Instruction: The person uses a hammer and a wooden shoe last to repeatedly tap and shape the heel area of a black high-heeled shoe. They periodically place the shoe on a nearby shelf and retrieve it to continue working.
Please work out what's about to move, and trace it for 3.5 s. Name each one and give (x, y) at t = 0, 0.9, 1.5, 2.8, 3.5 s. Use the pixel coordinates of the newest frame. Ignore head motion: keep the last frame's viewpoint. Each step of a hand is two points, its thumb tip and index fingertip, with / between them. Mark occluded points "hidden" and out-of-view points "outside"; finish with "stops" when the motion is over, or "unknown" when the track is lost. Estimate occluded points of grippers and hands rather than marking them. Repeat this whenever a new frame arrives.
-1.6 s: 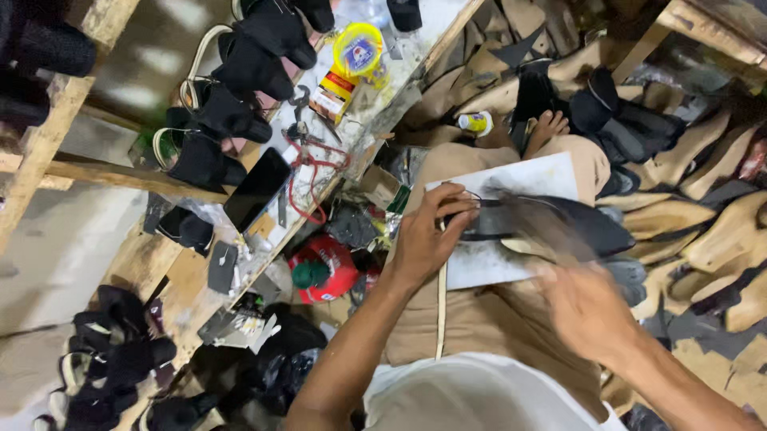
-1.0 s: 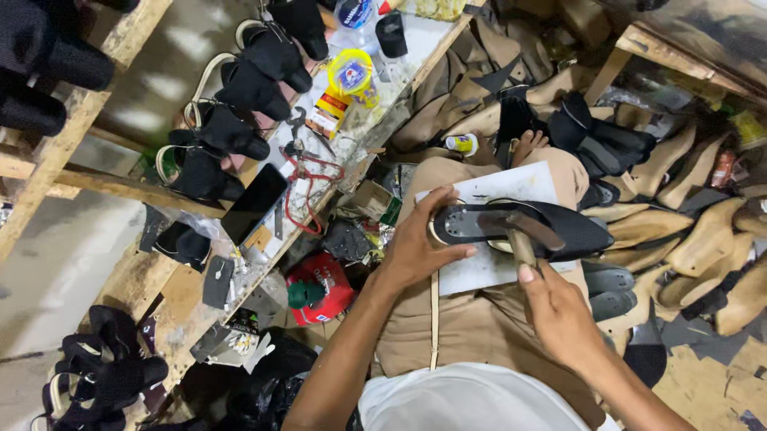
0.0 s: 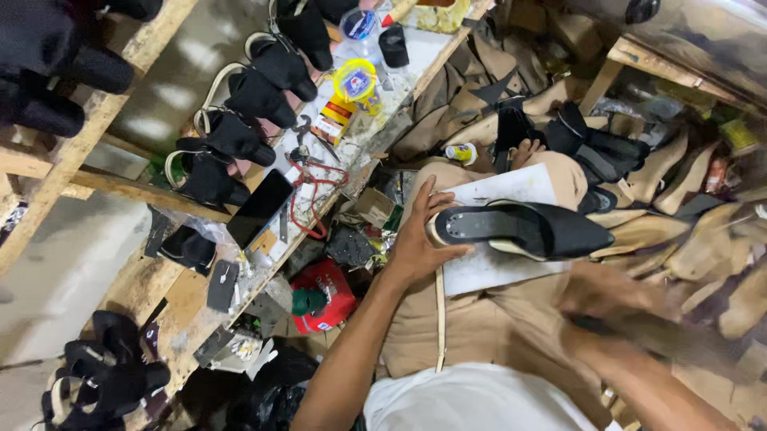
hammer with black grip: (641, 335) (466, 348) stops
black high-heeled shoe with cream strap: (525, 230) (516, 215) (509, 225) (479, 197) (490, 217)
left hand: (469, 255)/(430, 176) (422, 215)/(420, 207) (439, 211)/(440, 190) (490, 227)/(466, 173) (453, 266)/(453, 208)
right hand: (533, 252)/(524, 271) (488, 250)/(491, 209) (462, 239)/(462, 196) unknown

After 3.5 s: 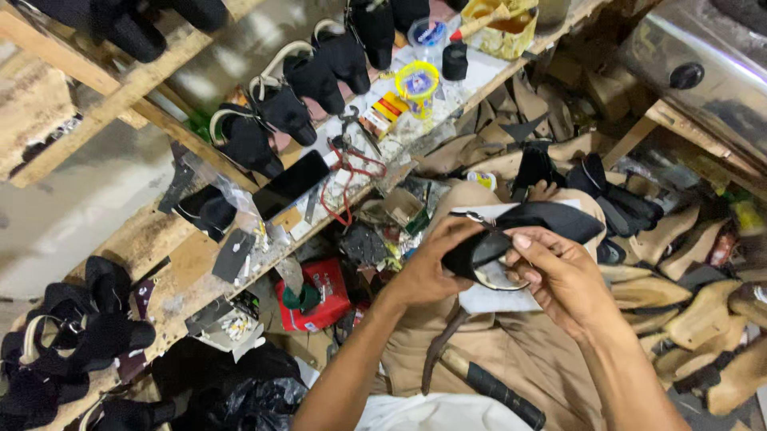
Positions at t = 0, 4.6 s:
black high-heeled shoe with cream strap: (518, 239) (133, 286)
left hand: (470, 283)/(484, 223) (162, 292)/(118, 319)
right hand: (525, 243)/(511, 241) (485, 185)/(487, 179)

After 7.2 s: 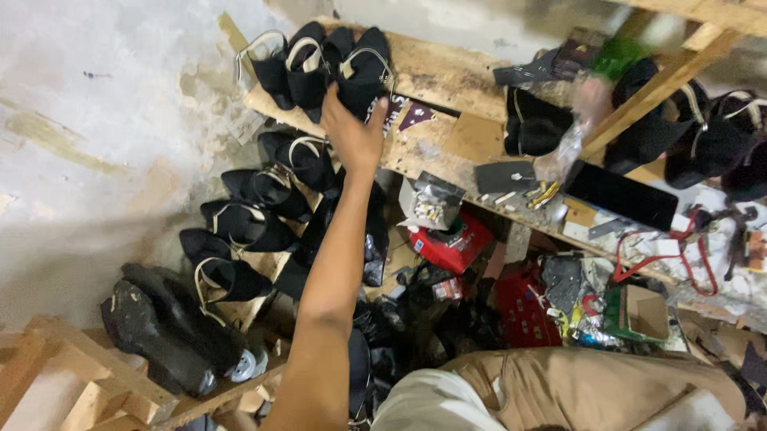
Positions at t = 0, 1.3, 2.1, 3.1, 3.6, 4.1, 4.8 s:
black high-heeled shoe with cream strap: (363, 74) (391, 82) (391, 82) (391, 82) (391, 82) (391, 82) hidden
black high-heeled shoe with cream strap: (645, 122) (645, 122) (645, 122) (646, 96) (651, 107) (635, 118) (635, 118)
left hand: (384, 101)/(333, 83) (349, 200)/(341, 195) (331, 161)/(289, 147) (623, 156)/(623, 134) (607, 175)/(608, 162) (607, 254)/(617, 237) outside

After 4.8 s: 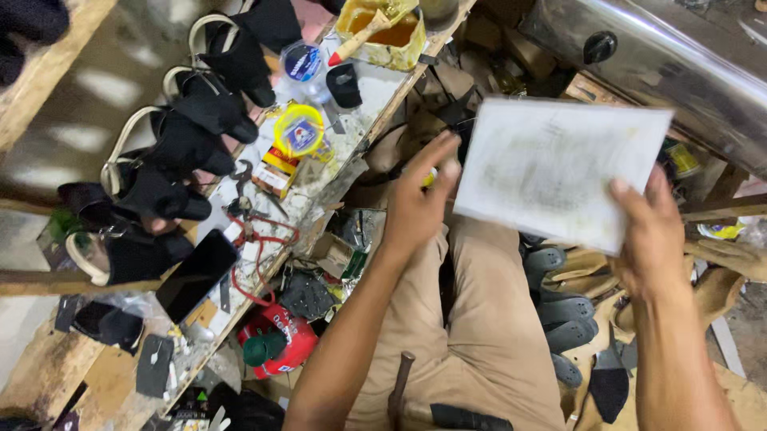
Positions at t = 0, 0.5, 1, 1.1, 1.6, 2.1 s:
white square board: (561, 174) (466, 108) (451, 125) stops
left hand: (452, 174)/(452, 151) (479, 188)/(475, 172) (478, 203)/(474, 184) (475, 204)/(470, 187) (455, 199)/(451, 185) (454, 197)/(451, 183)
right hand: (602, 195)/(615, 162) (477, 119)/(487, 107) (488, 152)/(489, 143) (526, 159)/(526, 156) (480, 253)/(505, 220) (540, 251)/(559, 243)

